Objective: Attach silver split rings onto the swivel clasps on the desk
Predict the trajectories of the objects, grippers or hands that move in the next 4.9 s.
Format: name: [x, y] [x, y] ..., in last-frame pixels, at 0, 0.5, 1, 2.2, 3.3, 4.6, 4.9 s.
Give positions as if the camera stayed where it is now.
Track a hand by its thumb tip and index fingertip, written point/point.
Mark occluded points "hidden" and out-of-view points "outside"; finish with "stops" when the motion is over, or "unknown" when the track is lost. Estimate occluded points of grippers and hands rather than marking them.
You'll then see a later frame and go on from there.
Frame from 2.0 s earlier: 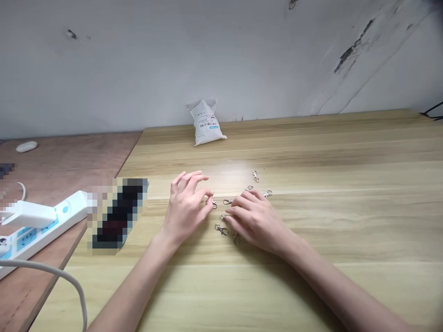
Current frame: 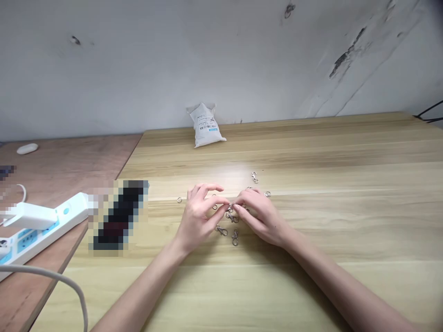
left hand: [225, 205]/[230, 205] [224, 204]/[229, 204] [227, 207]/[231, 209] [222, 207]/[223, 212] [231, 211]/[231, 208] [226, 208]/[230, 205] [225, 205]/[232, 204]
right hand: [237, 206]/[236, 213] [234, 210]/[236, 218] [234, 209]/[233, 214] [232, 206]/[230, 204] [238, 203]/[235, 203] [234, 205]/[233, 209] [235, 206]/[234, 211]

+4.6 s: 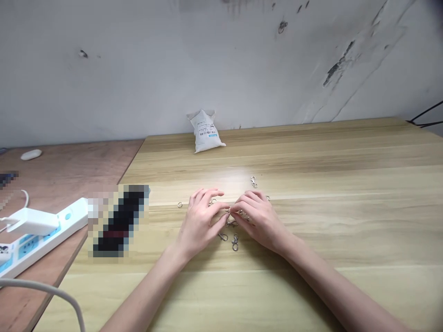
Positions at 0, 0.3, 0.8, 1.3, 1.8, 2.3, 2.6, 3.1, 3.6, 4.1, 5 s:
silver split ring: [229, 211] [230, 211] [229, 212] [228, 214] [229, 218] [230, 217] [228, 216] [230, 215] [228, 219] [225, 220] hidden
left hand: [226, 213]/[230, 210] [224, 210]/[231, 209] [223, 210]/[229, 213] [224, 212]/[227, 216] [225, 214]/[228, 219] [225, 216]/[228, 220] [224, 215]/[226, 219] [224, 213]/[227, 217] [220, 216]/[225, 219] [220, 213]/[222, 216] [237, 227]/[242, 219]
right hand: [234, 210]/[233, 214] [235, 211]/[233, 215] [235, 213]/[233, 216] [231, 219]/[226, 212] [230, 220]/[232, 230] [233, 217]/[234, 231] [233, 216]/[236, 226] [238, 212]/[239, 222] [234, 221]/[235, 226] [233, 222]/[229, 226] [242, 202]/[239, 205]

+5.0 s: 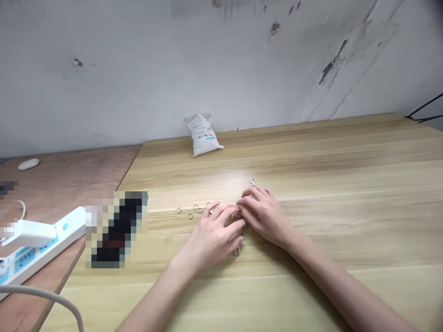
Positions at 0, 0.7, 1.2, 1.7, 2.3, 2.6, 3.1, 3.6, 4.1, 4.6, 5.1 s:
silver swivel clasp: [237, 250] [237, 250] [237, 250] [237, 250] [231, 246] [228, 245] [225, 232] [221, 225] hidden hidden hidden
left hand: [238, 231]/[243, 223] [230, 224]/[233, 220] [242, 232]/[244, 222] [242, 231]/[240, 223] [239, 230]/[239, 225] [243, 257]/[239, 226] [236, 236]/[237, 220] [225, 225]/[227, 221] [234, 233]/[238, 219] [240, 233]/[245, 218] [230, 222]/[231, 224]
right hand: [242, 206]/[239, 209] [246, 199]/[241, 201] [245, 200]/[240, 203] [245, 201]/[240, 204] [246, 199]/[241, 202] [270, 180]/[269, 171] [254, 196]/[249, 190] [247, 206]/[242, 202] [258, 192]/[251, 188] [251, 198]/[250, 200] [254, 196]/[254, 199]

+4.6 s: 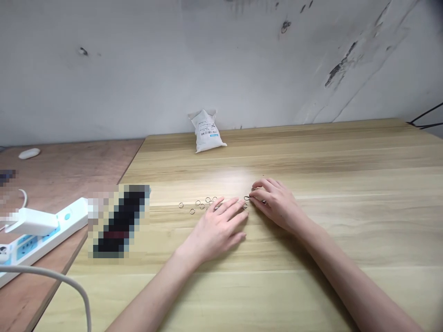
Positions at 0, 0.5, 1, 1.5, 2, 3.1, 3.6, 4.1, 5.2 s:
silver swivel clasp: [248, 197] [250, 196] [238, 205] [237, 208] [234, 209] [232, 212] [233, 211] [233, 209] [235, 212]
left hand: [241, 230]/[246, 215] [231, 218]/[232, 221] [235, 216]/[237, 214] [232, 213]/[235, 211] [229, 211]/[232, 213] [228, 213]/[229, 214] [232, 213]/[232, 218] [231, 209]/[231, 217] [230, 214]/[231, 219]
right hand: [253, 196]/[252, 198] [255, 194]/[256, 197] [241, 203]/[240, 209] [240, 205]/[238, 211] [235, 211]/[231, 213] [236, 212]/[236, 218] [236, 213]/[228, 213] [238, 211]/[232, 210] [238, 214]/[243, 222]

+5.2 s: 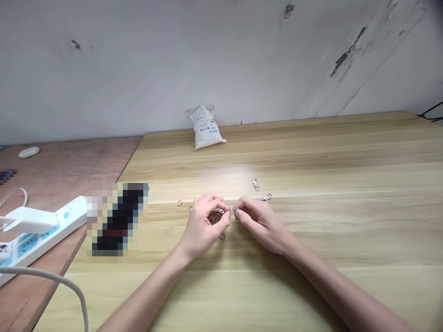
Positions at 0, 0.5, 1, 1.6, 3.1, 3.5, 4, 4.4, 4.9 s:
left hand: [229, 212]/[229, 217] [228, 214]/[236, 214] [227, 216]/[238, 220] [227, 217]/[236, 222] [227, 217]/[230, 221] [227, 217]/[229, 223] [227, 218]/[229, 223] [227, 219]/[228, 225] [227, 213]/[232, 216]
right hand: [237, 212]/[242, 220] [240, 215]/[252, 223] [236, 211]/[250, 228] [234, 208]/[249, 230] [230, 213]/[240, 232] [229, 213]/[240, 232] [228, 214]/[240, 233] stops

